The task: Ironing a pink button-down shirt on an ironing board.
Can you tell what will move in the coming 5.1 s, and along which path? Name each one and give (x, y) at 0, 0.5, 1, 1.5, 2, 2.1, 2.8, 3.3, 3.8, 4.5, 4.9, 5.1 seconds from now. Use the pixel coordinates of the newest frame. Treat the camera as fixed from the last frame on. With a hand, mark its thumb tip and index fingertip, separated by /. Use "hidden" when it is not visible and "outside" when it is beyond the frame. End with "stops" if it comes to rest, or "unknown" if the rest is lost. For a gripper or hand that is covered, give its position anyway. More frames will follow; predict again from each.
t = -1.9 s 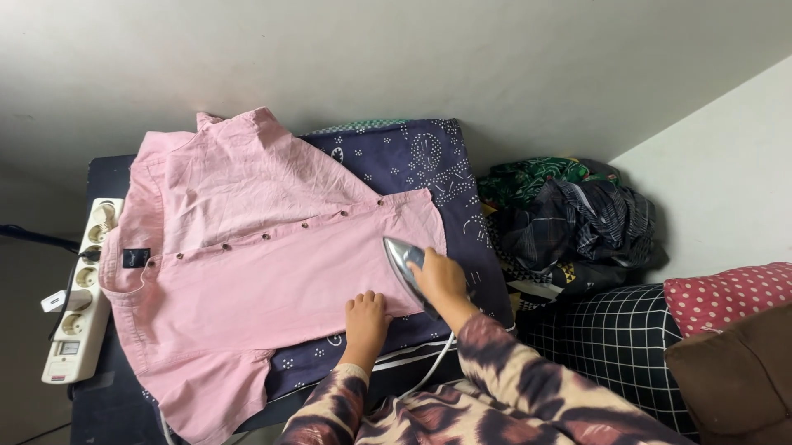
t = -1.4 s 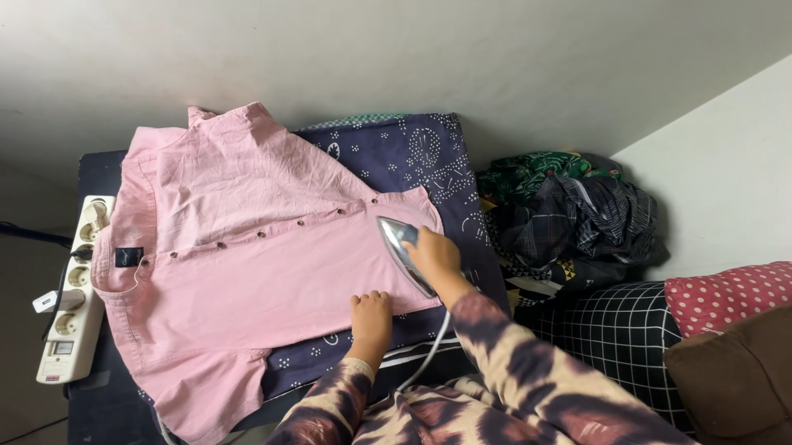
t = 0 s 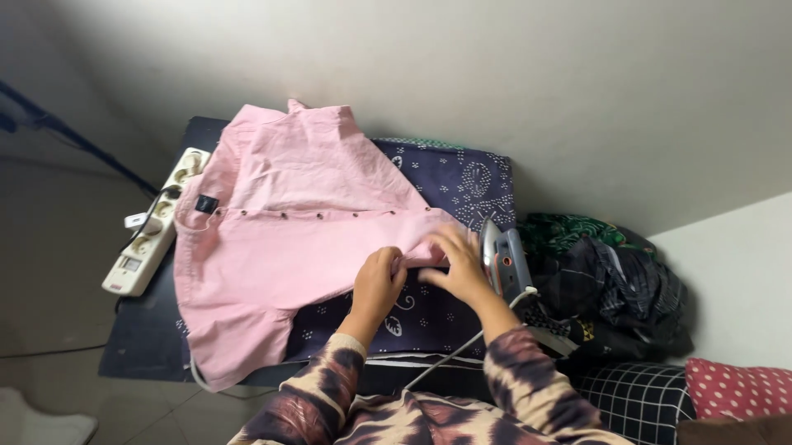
pink button-down shirt: (297, 232) (321, 259) (330, 262) (343, 264) (331, 259) (342, 263) (378, 258) (377, 267) (369, 264) (346, 265) (345, 281) (336, 282)
left hand: (405, 265)/(398, 258) (295, 329)/(286, 328) (256, 260)/(244, 251) (240, 186)/(227, 189) (266, 175)/(267, 167) (310, 198)/(311, 169) (394, 233)/(405, 237) (357, 230)/(382, 230) (344, 234)/(362, 231) (238, 217)/(220, 210) (265, 241)/(261, 222) (252, 257)/(264, 236)
right hand: (427, 275)/(439, 233) (423, 306)/(418, 298) (388, 230)/(399, 208) (399, 212)/(406, 195) (320, 168)/(319, 163) (308, 169)/(316, 164) (380, 236)/(366, 228) (386, 255)/(382, 243) (350, 271)/(341, 258) (377, 226)/(377, 225) (291, 257)/(277, 244) (310, 216)/(287, 191)

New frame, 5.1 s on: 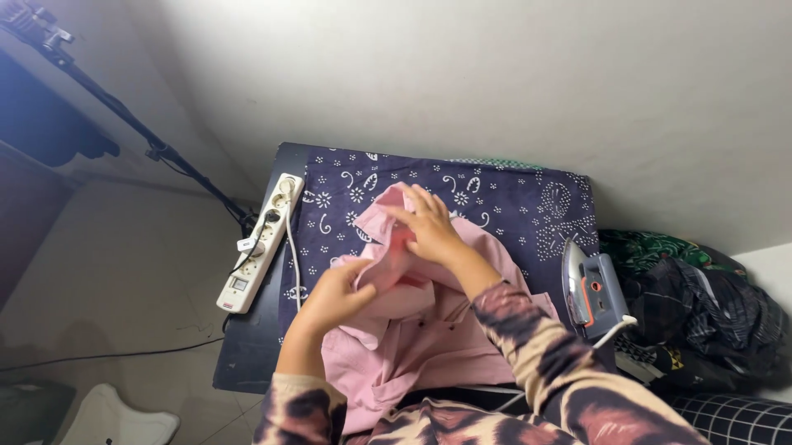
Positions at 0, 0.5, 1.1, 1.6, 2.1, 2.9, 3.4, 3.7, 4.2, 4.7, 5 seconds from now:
pink button-down shirt: (418, 303) (417, 248) (410, 275) (412, 270) (401, 267) (408, 263) (409, 264) (405, 252) (408, 264) (410, 255) (407, 261)
left hand: (367, 287)/(374, 266) (287, 184)/(289, 175) (323, 221)/(316, 215) (370, 208)/(371, 199) (356, 199)/(363, 205) (365, 181)/(352, 188) (370, 209)/(362, 205) (337, 142)/(341, 144) (345, 217)/(320, 222) (363, 223)/(347, 204) (334, 251)/(333, 244)
right hand: (409, 244)/(389, 220) (537, 116)/(538, 118) (514, 237)/(518, 236) (421, 177)/(423, 168) (380, 205)/(374, 199) (415, 180)/(414, 187) (408, 182)/(414, 185) (419, 161)/(419, 158) (496, 217)/(495, 198) (497, 251)/(497, 234) (522, 258)/(516, 253)

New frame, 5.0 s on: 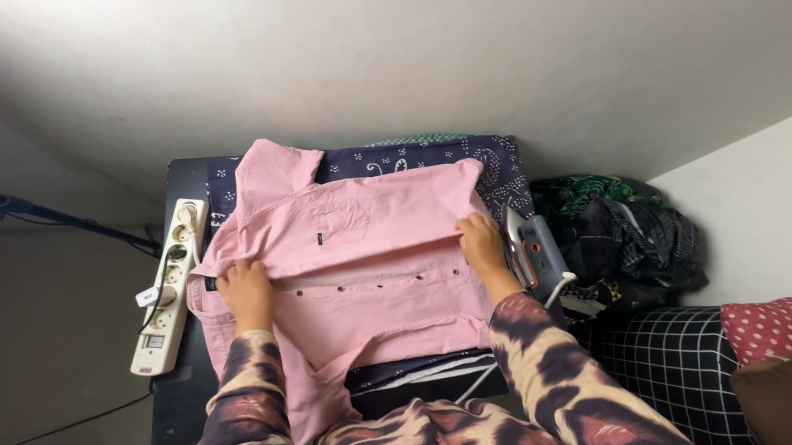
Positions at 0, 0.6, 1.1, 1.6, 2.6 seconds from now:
grey clothes iron: (533, 250) (532, 250) (542, 251) (558, 235) (314, 234)
left hand: (263, 274)/(261, 266) (342, 274)/(332, 262) (491, 244)/(494, 229) (476, 278)/(475, 266) (232, 248)/(236, 258)
right hand: (462, 237)/(455, 233) (536, 245)/(547, 239) (551, 249)/(554, 241) (557, 235)/(572, 230) (294, 229)/(311, 212)

